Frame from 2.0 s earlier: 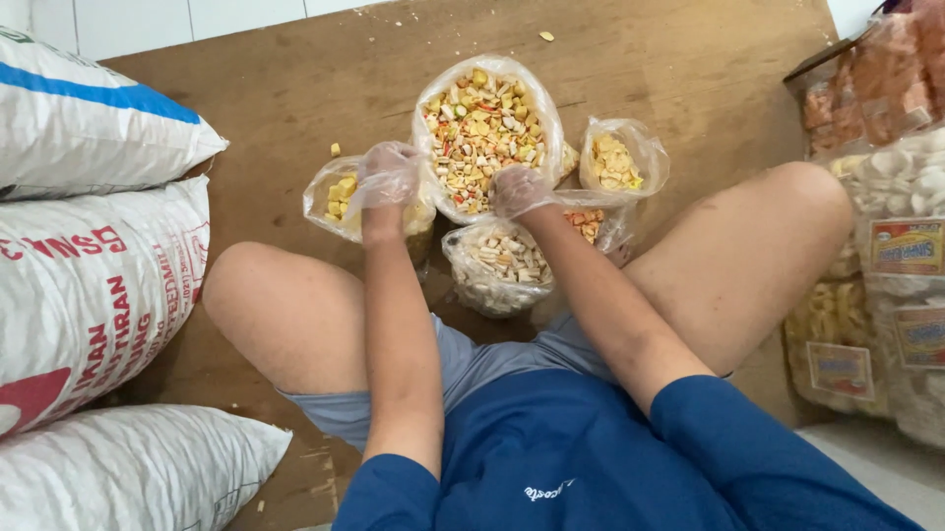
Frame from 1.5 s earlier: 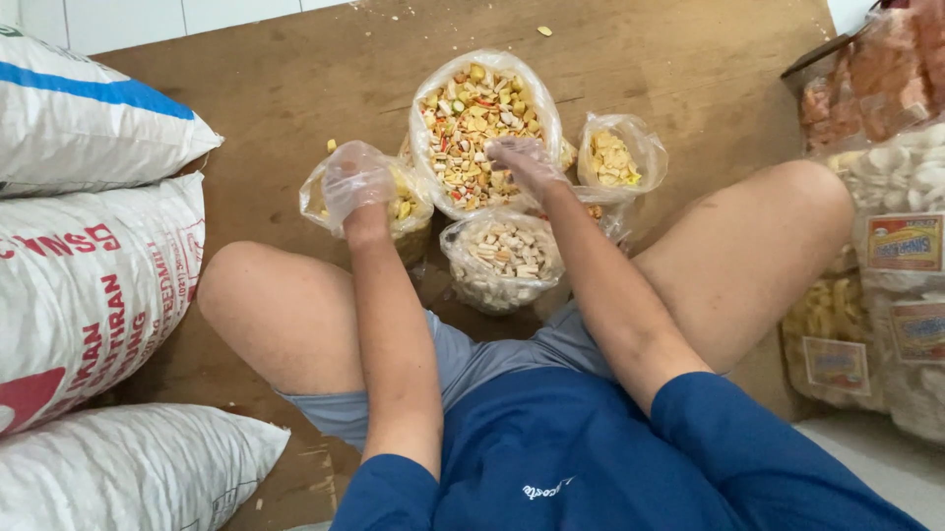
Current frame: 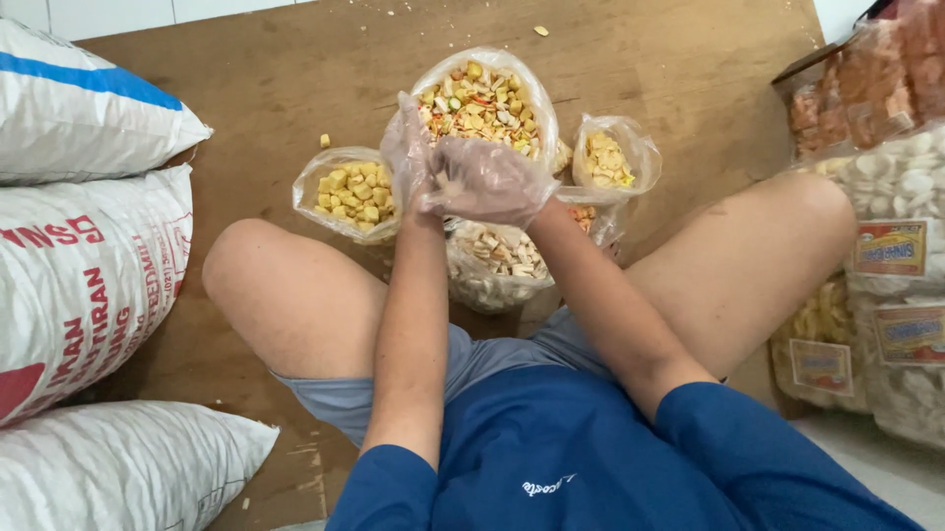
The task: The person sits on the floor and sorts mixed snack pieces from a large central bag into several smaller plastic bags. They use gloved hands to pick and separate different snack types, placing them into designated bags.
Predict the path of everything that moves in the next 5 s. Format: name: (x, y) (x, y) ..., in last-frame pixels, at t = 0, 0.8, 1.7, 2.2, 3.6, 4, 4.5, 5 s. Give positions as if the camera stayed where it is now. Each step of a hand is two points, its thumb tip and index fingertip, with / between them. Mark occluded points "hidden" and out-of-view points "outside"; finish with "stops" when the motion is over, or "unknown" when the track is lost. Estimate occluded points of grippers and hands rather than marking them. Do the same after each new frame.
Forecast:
left hand: (403, 98)/(417, 111) (402, 103)/(424, 76) (386, 109)/(393, 72) (437, 102)/(457, 98) (545, 195)/(558, 172) (553, 199)/(566, 176) (561, 197)/(576, 175) (563, 202)/(577, 177)
right hand: (423, 198)/(444, 183) (408, 207)/(418, 206) (394, 223)/(407, 225) (488, 90)/(462, 94) (623, 60)/(581, 13) (628, 56)/(584, 7) (617, 53)/(585, 7) (646, 66)/(578, 27)

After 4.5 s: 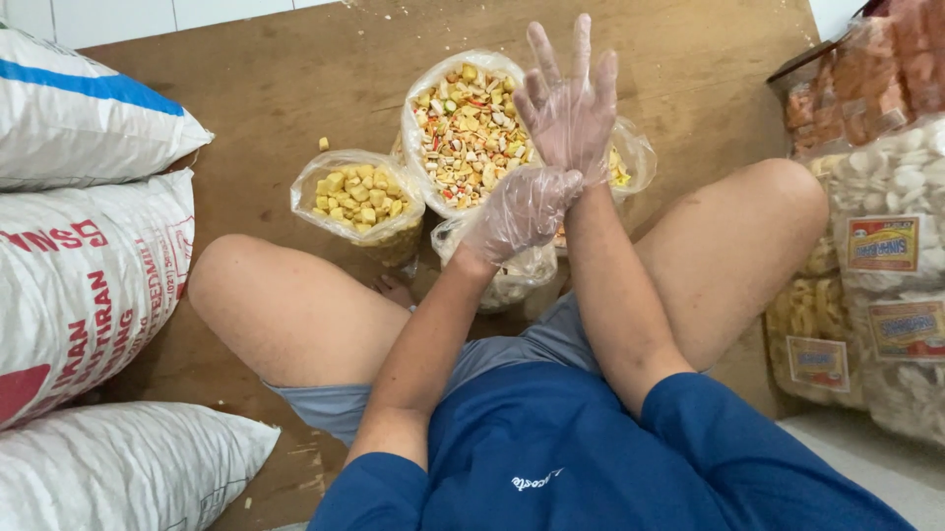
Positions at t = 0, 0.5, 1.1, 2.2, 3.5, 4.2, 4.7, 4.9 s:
left hand: (559, 199)/(574, 177) (562, 204)/(575, 180) (553, 203)/(569, 187) (547, 202)/(532, 212) (514, 207)/(502, 215) (485, 189)/(472, 200) (480, 183)/(461, 159) (475, 193)/(468, 183)
right hand: (613, 55)/(580, 9) (643, 67)/(572, 30) (633, 70)/(557, 28) (521, 77)/(510, 60) (484, 131)/(493, 106) (495, 162)/(498, 152) (481, 187)/(491, 167) (474, 188)/(487, 170)

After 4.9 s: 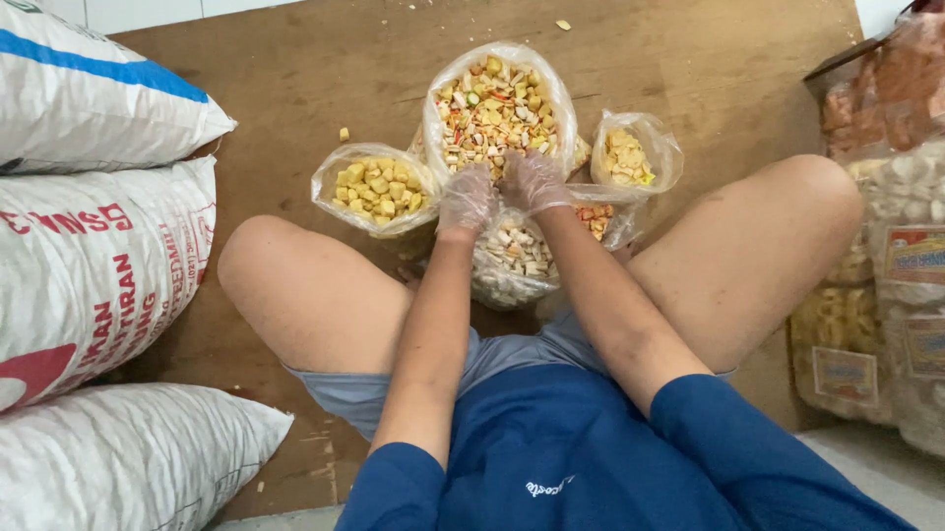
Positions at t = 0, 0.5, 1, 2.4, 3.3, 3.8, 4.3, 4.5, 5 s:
left hand: (492, 190)/(485, 179) (488, 186)/(485, 184) (495, 188)/(485, 183) (488, 194)/(488, 171) (491, 159)/(490, 145) (513, 215)/(516, 207) (486, 193)/(483, 197) (502, 190)/(505, 180) (492, 183)/(499, 183)
right hand: (492, 184)/(506, 167) (510, 181)/(515, 168) (524, 144)/(524, 129) (537, 176)/(539, 172) (515, 183)/(509, 174) (530, 150)/(536, 148) (505, 182)/(498, 165) (493, 196)/(493, 187) (507, 191)/(509, 186)

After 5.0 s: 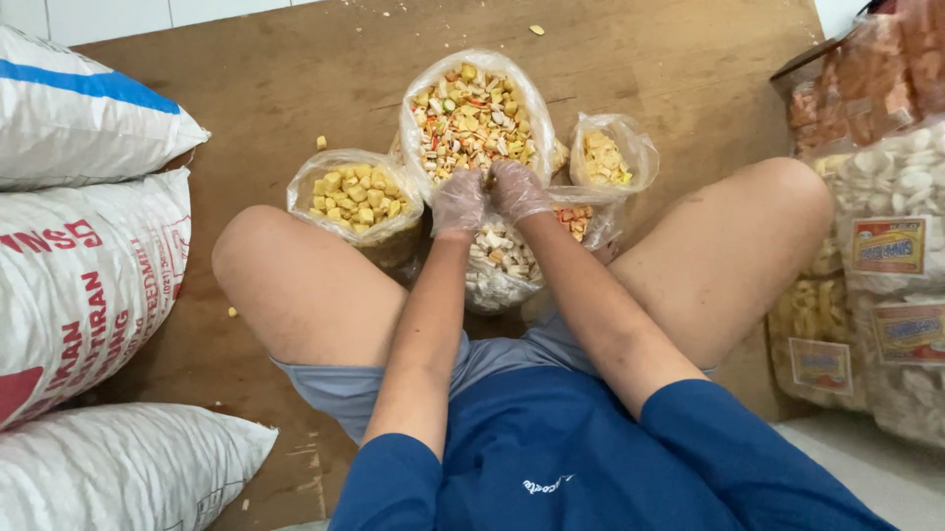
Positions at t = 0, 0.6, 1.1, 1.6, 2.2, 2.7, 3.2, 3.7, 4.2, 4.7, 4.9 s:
yellow snack piece: hidden hidden hidden hidden hidden hidden hidden hidden hidden (490, 142) (561, 135)
handful of yellow snack cubes: (464, 177) (365, 176) hidden hidden hidden hidden hidden hidden hidden hidden hidden
left hand: (474, 184)/(481, 184) (401, 180)/(396, 188) (348, 178)/(332, 168) (448, 177)/(453, 177) (461, 185)/(457, 176) (457, 177)/(463, 173) (465, 145)/(458, 133) (476, 157)/(475, 146) (472, 147)/(475, 141) (478, 152)/(475, 139) (461, 170)/(464, 162)
right hand: (490, 192)/(492, 187) (517, 148)/(510, 142) (615, 127)/(600, 138) (535, 112)/(537, 101) (499, 164)/(492, 128) (499, 163)/(502, 155) (488, 138)/(497, 130) (551, 118)/(555, 107) (484, 208)/(485, 211) (493, 139)/(497, 127) (558, 120)/(565, 114)

